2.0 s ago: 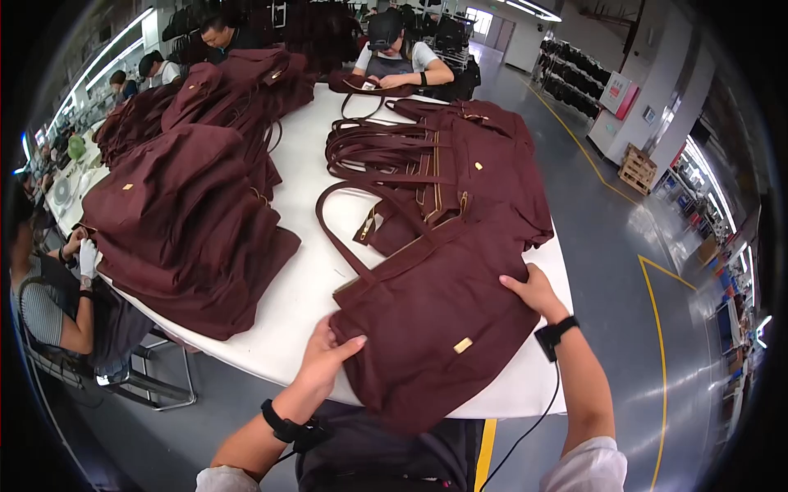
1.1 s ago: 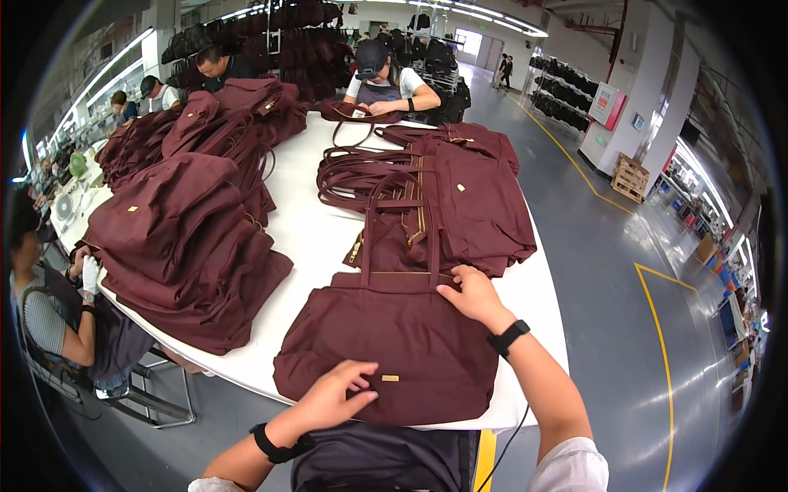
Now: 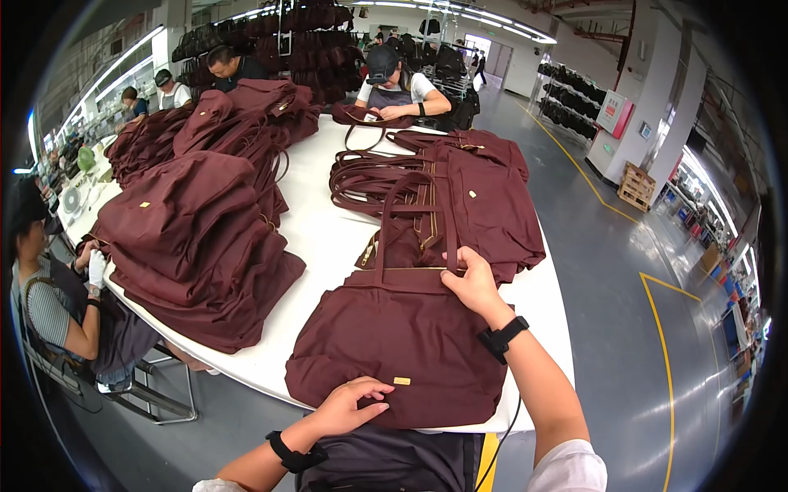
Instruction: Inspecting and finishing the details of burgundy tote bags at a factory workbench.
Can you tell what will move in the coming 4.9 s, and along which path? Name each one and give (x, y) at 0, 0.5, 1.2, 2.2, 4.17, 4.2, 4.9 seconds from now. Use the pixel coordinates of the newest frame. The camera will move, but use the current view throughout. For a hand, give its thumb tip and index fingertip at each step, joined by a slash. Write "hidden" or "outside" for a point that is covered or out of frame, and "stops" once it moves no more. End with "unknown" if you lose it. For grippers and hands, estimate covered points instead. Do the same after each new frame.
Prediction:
left hand: (385, 408)/(392, 389) (318, 343)/(345, 344) (328, 350)/(335, 342) (377, 371)/(378, 360) (379, 393)/(390, 384) (379, 393)/(391, 384) (379, 391)/(383, 379)
right hand: (443, 275)/(456, 270) (445, 375)/(438, 370) (457, 381)/(441, 366) (456, 392)/(455, 370) (417, 386)/(416, 390) (417, 386)/(416, 390) (477, 376)/(488, 346)

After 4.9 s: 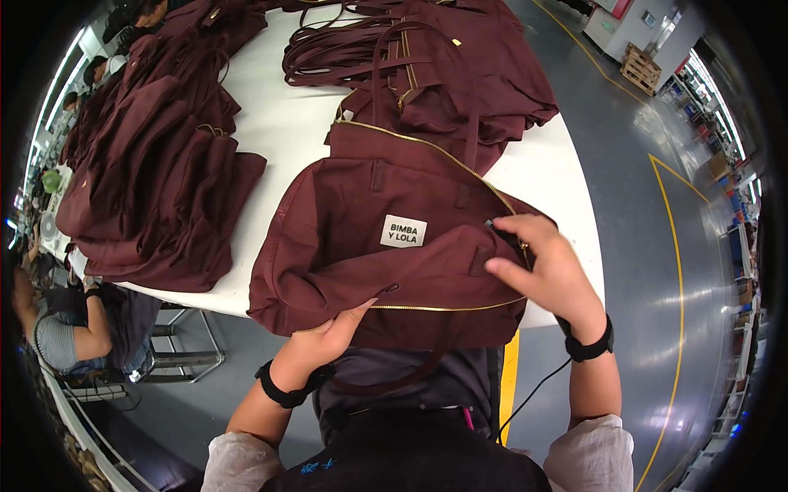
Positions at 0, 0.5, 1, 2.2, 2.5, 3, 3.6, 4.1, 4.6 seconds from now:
burgundy tote bag with gold zipper: (396, 246) (402, 250) (390, 252) (336, 273) (336, 272) (324, 285) (339, 274) (345, 272) (314, 290)
left hand: (369, 302)/(371, 285) (349, 287)/(346, 267) (324, 316)/(298, 333) (438, 307)/(435, 277) (438, 312)/(429, 279) (434, 305)/(425, 275) (403, 301)/(406, 286) (406, 297)/(409, 283) (416, 304)/(415, 279)
right hand: (495, 267)/(505, 223) (476, 274)/(489, 260) (466, 282)/(480, 279) (449, 289)/(461, 288) (446, 278)/(462, 290) (444, 265)/(444, 270) (430, 290)/(414, 282) (431, 291)/(417, 281) (440, 294)/(435, 288)

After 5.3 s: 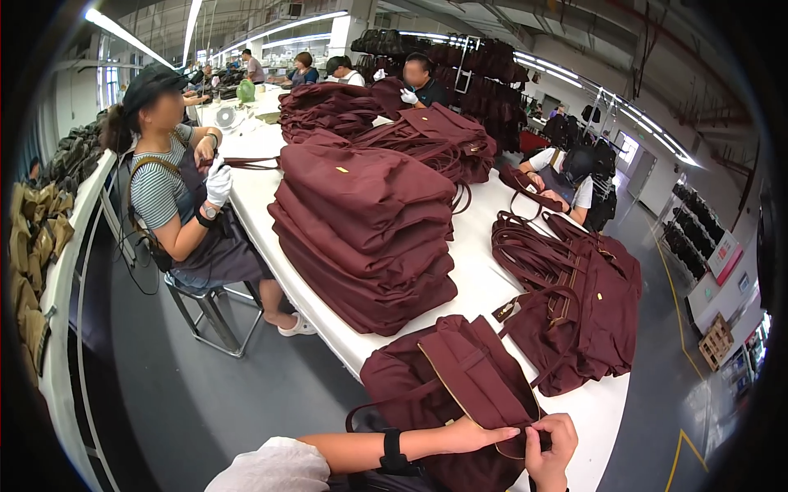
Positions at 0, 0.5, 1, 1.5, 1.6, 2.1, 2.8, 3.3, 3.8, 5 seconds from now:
right hand: (530, 430)/(538, 429) (532, 431)/(538, 432) (529, 428)/(535, 426) (528, 427)/(535, 426) (529, 427)/(535, 426) (528, 432)/(536, 431) (524, 442)/(528, 430) stops

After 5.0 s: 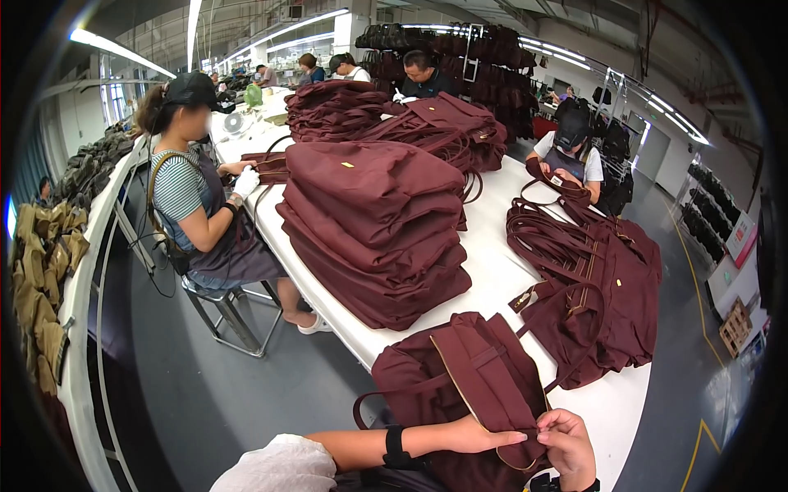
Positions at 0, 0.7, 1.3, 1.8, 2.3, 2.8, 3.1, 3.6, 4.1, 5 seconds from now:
burgundy tote bag with gold zipper: (462, 390) (460, 391) (496, 393) (497, 395) stops
right hand: (540, 438)/(544, 426) (535, 437)/(541, 427) (541, 422)/(538, 414) (529, 430)/(531, 421) (530, 432)/(534, 423) (534, 434)/(533, 428) (534, 438)/(531, 431) (532, 440)/(527, 433) (537, 437)/(530, 430) (531, 440)/(526, 431)

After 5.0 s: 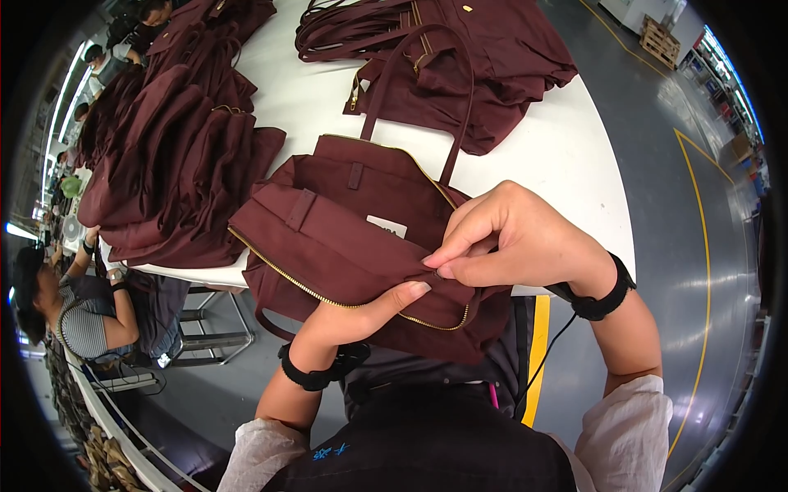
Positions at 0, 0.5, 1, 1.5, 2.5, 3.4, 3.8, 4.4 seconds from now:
burgundy tote bag with gold zipper: (363, 246) (334, 245) (339, 247) (333, 243) (339, 256) (359, 242) stops
left hand: (418, 285)/(421, 266) (421, 291)/(420, 268) (440, 274)/(436, 258) (430, 280)/(432, 260) (437, 281)/(434, 261) (410, 277)/(408, 252) (407, 281)/(405, 253) (411, 284)/(411, 265)
right hand: (454, 274)/(434, 266) (448, 269)/(453, 269) (471, 262)/(468, 261) (464, 260)/(459, 257) (465, 267)/(460, 263) (443, 256)/(436, 252) (444, 263)/(434, 259) (443, 275)/(435, 266)

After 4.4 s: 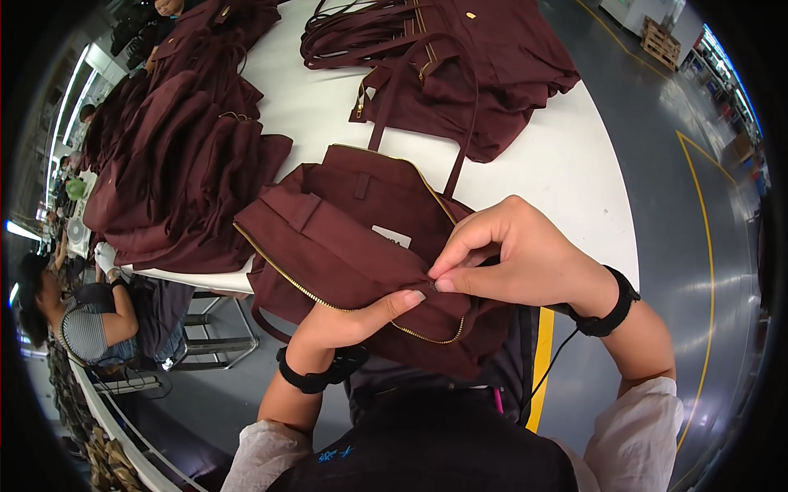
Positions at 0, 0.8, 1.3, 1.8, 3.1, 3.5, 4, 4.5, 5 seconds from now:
burgundy tote bag with gold zipper: (366, 256) (370, 259) (361, 251) (340, 257) (374, 254) (400, 263) (412, 261) (348, 261) (360, 250)
left hand: (416, 294)/(416, 276) (421, 299)/(418, 280) (425, 301)/(425, 281) (435, 310)/(435, 295) (416, 288)/(411, 271) (409, 279)/(403, 257) (413, 281)/(407, 257) (425, 279)/(416, 246) (421, 273)/(415, 246)
right hand: (447, 286)/(439, 277) (447, 282)/(445, 282) (456, 284)/(454, 284) (465, 293)/(465, 293) (479, 279)/(474, 268) (661, 459)/(655, 446) (629, 432)/(629, 416) (518, 321)/(534, 278) unknown

